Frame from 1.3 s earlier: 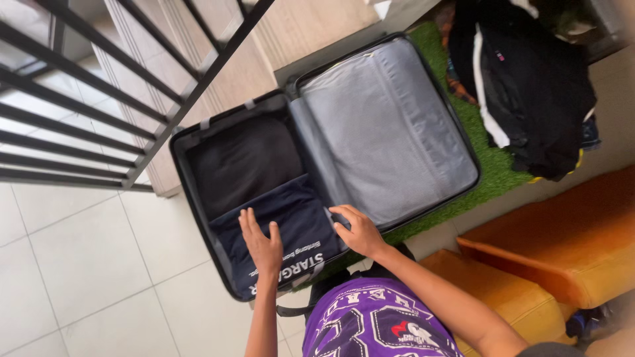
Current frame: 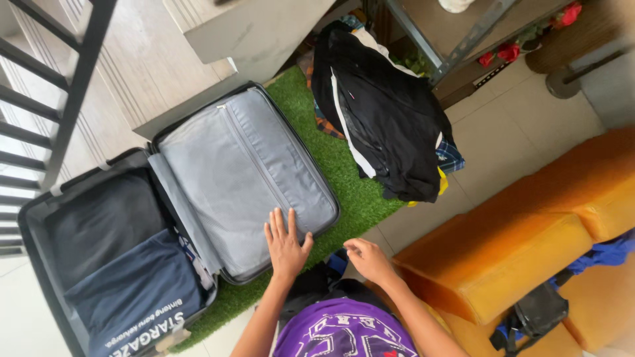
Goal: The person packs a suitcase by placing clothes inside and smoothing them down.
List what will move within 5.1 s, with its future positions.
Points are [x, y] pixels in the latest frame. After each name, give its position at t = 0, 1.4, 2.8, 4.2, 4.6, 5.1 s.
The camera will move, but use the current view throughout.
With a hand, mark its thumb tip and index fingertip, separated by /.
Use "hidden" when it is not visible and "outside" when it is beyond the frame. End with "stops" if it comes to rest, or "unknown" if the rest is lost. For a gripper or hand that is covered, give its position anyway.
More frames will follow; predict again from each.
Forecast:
black T-shirt with pink print: [395, 124] [398, 118] [366, 136] [268, 229] [213, 197] [233, 181]
left hand: [309, 233]/[289, 210] [393, 174]/[390, 169] [363, 145]/[364, 135] [170, 249]/[183, 246] [97, 157]/[102, 150] [203, 189]/[197, 179]
right hand: [348, 250]/[346, 244] [412, 169]/[417, 169] [403, 162]/[399, 160] [321, 178]/[297, 179] [259, 145]/[246, 149] [318, 193]/[318, 186]

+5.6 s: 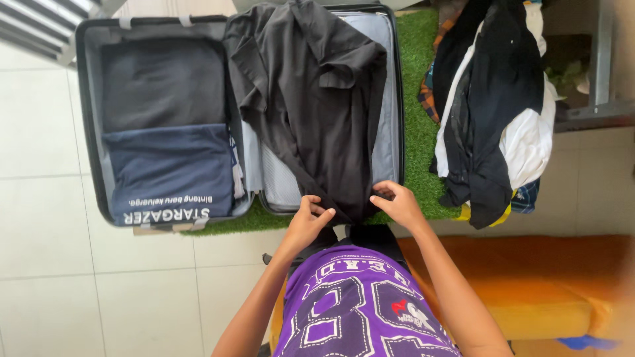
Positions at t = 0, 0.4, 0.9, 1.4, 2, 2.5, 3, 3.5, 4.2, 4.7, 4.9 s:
black T-shirt with pink print: [316, 109] [316, 111] [310, 112] [323, 132] [313, 168] [317, 165] [327, 160] [322, 139] [313, 104] [304, 86] [315, 91]
left hand: [332, 211]/[317, 199] [340, 204]/[319, 203] [336, 207]/[324, 209] [309, 228]/[311, 221] [263, 252]/[267, 244] [256, 253]/[257, 243] [251, 245]/[251, 240] [255, 233]/[240, 225] [324, 152]/[319, 140] [341, 118]/[334, 107] [352, 87]/[345, 76]
right hand: [373, 198]/[376, 187] [363, 202]/[366, 188] [350, 213]/[352, 204] [357, 219]/[362, 220] [358, 230]/[372, 215] [401, 236]/[398, 233] [379, 251]/[374, 247] [390, 226]/[391, 216] [339, 127]/[347, 85] [392, 31]/[389, 29] [434, 11]/[429, 11]

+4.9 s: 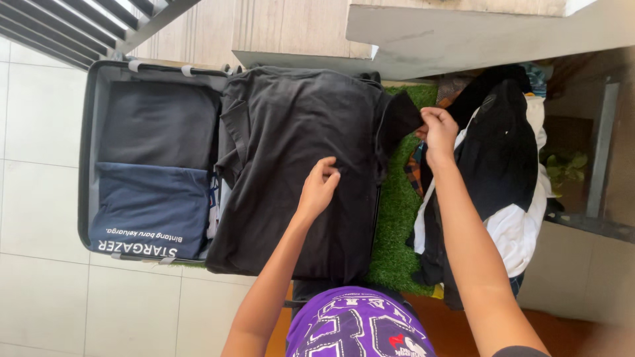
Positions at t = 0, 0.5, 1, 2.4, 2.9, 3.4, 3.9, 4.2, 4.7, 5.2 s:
black T-shirt with pink print: [303, 171] [317, 162] [315, 159] [324, 183] [319, 186] [324, 183] [332, 183] stops
left hand: [337, 174]/[334, 159] [422, 173]/[422, 160] [273, 149]/[266, 135] [250, 136]/[246, 135] [168, 127]/[179, 129] [171, 135]/[168, 123] [177, 128]/[187, 128] [174, 130]/[176, 128] [188, 162]/[171, 146] [219, 158]/[197, 136]
right hand: [425, 112]/[421, 111] [407, 128]/[424, 121] [422, 146]/[426, 140] [316, 202]/[321, 191] [305, 188]/[310, 183] [212, 117]/[209, 100] [199, 121]/[201, 108] [202, 137]/[199, 123] [298, 202]/[304, 184] [340, 220]/[363, 208]

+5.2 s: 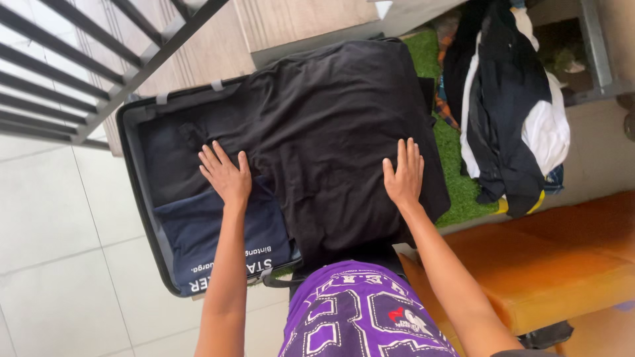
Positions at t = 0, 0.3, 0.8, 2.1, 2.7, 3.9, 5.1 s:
black T-shirt with pink print: [342, 147] [342, 147] [342, 147] [314, 136] [320, 123] [329, 125] [344, 157]
left hand: [246, 154]/[215, 142] [339, 174]/[319, 148] [381, 174]/[366, 151] [436, 90]/[432, 87] [431, 72]/[427, 68] [430, 167]/[422, 160] [393, 239]/[392, 237]
right hand: [384, 162]/[401, 141] [375, 188]/[387, 161] [453, 162]/[455, 150] [434, 69]/[417, 83] [416, 22]/[414, 22] [413, 132]/[412, 126] [440, 230]/[434, 225]

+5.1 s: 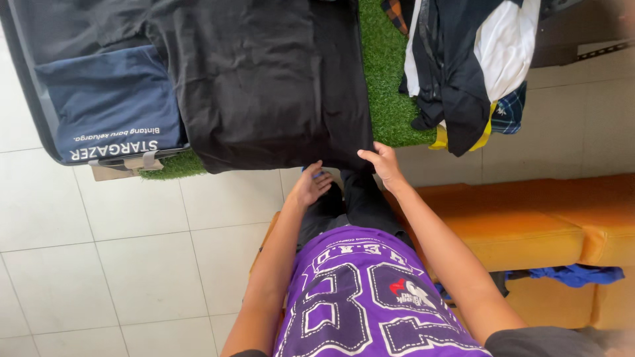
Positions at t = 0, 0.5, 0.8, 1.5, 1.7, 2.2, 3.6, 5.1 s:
black T-shirt with pink print: [268, 55] [276, 73] [274, 65] outside stops
left hand: [322, 165]/[327, 166] [315, 172]/[322, 176] [340, 183]/[334, 184] [373, 13]/outside outside [372, 21]/outside [235, 44]/[206, 15] [257, 100]/[235, 72]
right hand: [362, 152]/[359, 149] [371, 155]/[373, 159] [375, 149]/[375, 149] outside outside outside [292, 36]/[284, 6] [346, 83]/[363, 53]

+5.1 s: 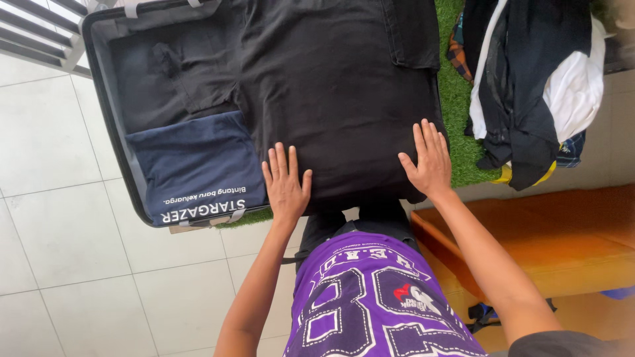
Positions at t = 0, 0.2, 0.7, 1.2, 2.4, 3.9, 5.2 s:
black T-shirt with pink print: [335, 87] [335, 87] [335, 87] [326, 94] [328, 76] [359, 89] [347, 83]
left hand: [311, 170]/[291, 146] [327, 171]/[310, 146] [317, 174]/[301, 150] [301, 196]/[308, 182] [251, 208]/[254, 201] [202, 61]/[191, 58] [206, 105]/[202, 113]
right hand: [397, 153]/[414, 124] [367, 166]/[372, 139] [406, 150]/[415, 127] [374, 183]/[362, 178] [401, 186]/[395, 181] [239, 147]/[224, 120] [187, 73]/[181, 62]

